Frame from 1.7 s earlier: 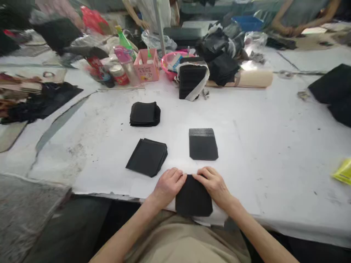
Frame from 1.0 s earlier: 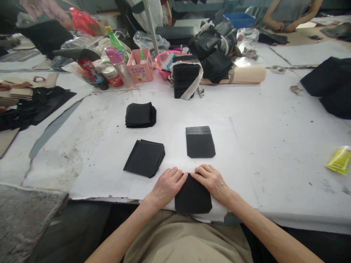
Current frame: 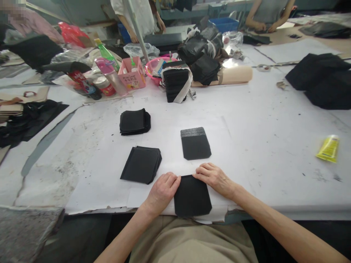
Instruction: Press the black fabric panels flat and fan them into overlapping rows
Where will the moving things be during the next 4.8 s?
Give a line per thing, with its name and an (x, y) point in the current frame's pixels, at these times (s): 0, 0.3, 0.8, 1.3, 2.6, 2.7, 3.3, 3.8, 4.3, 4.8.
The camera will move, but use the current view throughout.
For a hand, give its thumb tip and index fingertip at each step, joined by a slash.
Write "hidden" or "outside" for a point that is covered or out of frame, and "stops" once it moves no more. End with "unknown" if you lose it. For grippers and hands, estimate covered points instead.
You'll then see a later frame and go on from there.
black fabric panel: (192, 196) (192, 196) (192, 196) (193, 196) (190, 195) (190, 194) (189, 196) (143, 158) (139, 162) (139, 162)
black fabric panel: (196, 146) (196, 146) (196, 146) (196, 146) (196, 146) (196, 146) (196, 146) (196, 146) (195, 144) (215, 135)
left hand: (177, 184)/(181, 180) (175, 185)/(180, 179) (175, 185)/(181, 179) (180, 184)/(189, 176) (168, 184)/(174, 179) (176, 181)/(180, 175) (178, 189)/(179, 186) (130, 166)/(129, 163) (146, 166)/(146, 158) (192, 163)/(191, 153)
right hand: (198, 178)/(193, 177) (201, 178)/(196, 176) (208, 177)/(201, 177) (206, 176)/(199, 175) (196, 176)/(194, 174) (195, 175)/(195, 176) (190, 175)/(189, 177) (193, 159)/(192, 153) (202, 152)/(202, 152) (228, 141)/(229, 143)

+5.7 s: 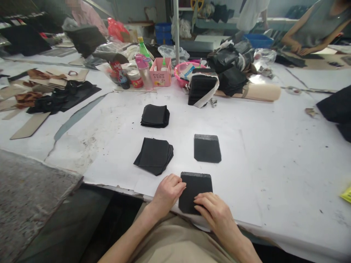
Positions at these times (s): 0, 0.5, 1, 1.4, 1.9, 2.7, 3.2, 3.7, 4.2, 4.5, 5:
left hand: (183, 186)/(185, 188) (185, 177)/(188, 175) (190, 177)/(189, 178) (188, 179)/(190, 177) (188, 180)/(192, 175) (187, 179)/(190, 177) (184, 180)/(190, 177) (190, 181)/(200, 176) (191, 182)/(204, 176) (194, 183)/(202, 177) (187, 183)/(192, 176)
right hand: (198, 204)/(194, 204) (200, 174)/(200, 176) (200, 176)/(197, 177) (202, 180)/(196, 177) (202, 180)/(196, 177) (205, 179)/(200, 178) (210, 180)/(204, 178) (214, 180)/(208, 179) (218, 181)/(211, 179) (211, 182)/(206, 175) (215, 183)/(209, 175)

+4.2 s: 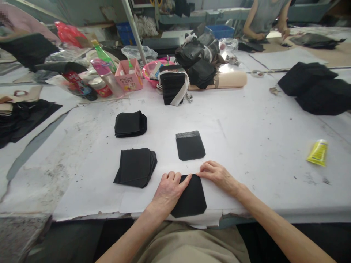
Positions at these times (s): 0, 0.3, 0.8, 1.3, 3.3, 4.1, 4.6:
black fabric panel: (190, 195) (190, 194) (192, 191) (190, 192) (175, 179) (147, 163) (145, 164)
left hand: (179, 183)/(191, 175) (182, 184)/(190, 175) (175, 186)/(179, 177) (172, 187)/(177, 179) (160, 188)/(153, 175) (119, 180)/(122, 175) (117, 182)/(117, 178)

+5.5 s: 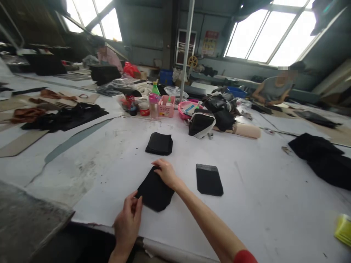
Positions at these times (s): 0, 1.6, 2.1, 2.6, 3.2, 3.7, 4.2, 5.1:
black fabric panel: (209, 181) (209, 181) (209, 181) (209, 181) (211, 184) (272, 187) (205, 226) (200, 236)

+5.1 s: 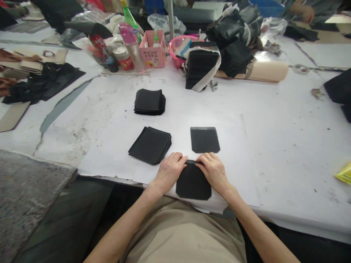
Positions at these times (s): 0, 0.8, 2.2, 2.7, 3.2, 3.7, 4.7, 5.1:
left hand: (184, 164)/(187, 160) (185, 166)/(187, 164) (183, 167)/(187, 164) (181, 168)/(185, 165) (182, 170)/(190, 162) (177, 171)/(184, 165) (173, 170)/(179, 169) (193, 170)/(191, 170)
right hand: (197, 163)/(197, 163) (201, 166)/(194, 164) (202, 168)/(196, 165) (205, 168)/(199, 164) (209, 168)/(202, 165) (218, 171)/(208, 166) (203, 166)/(203, 166) (202, 168)/(205, 173)

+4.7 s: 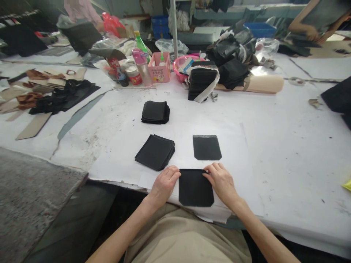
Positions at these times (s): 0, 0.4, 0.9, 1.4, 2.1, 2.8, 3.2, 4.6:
black fabric panel: (196, 188) (196, 194) (159, 152) (155, 152) stops
black fabric panel: (207, 148) (207, 148) (204, 148) (199, 182) (199, 187) stops
left hand: (177, 176)/(182, 176) (196, 176)/(194, 177) (147, 144)/(149, 145) (163, 156)/(164, 154) (187, 172)/(189, 168) (189, 174)/(190, 173) (189, 175)/(191, 172) (186, 175)/(190, 172)
right hand: (205, 173)/(205, 173) (204, 175)/(208, 179) (206, 162)/(204, 154) (204, 194)/(199, 190) (202, 170)/(202, 170) (205, 172)/(199, 171) (205, 173)/(198, 171) (210, 173)/(203, 171)

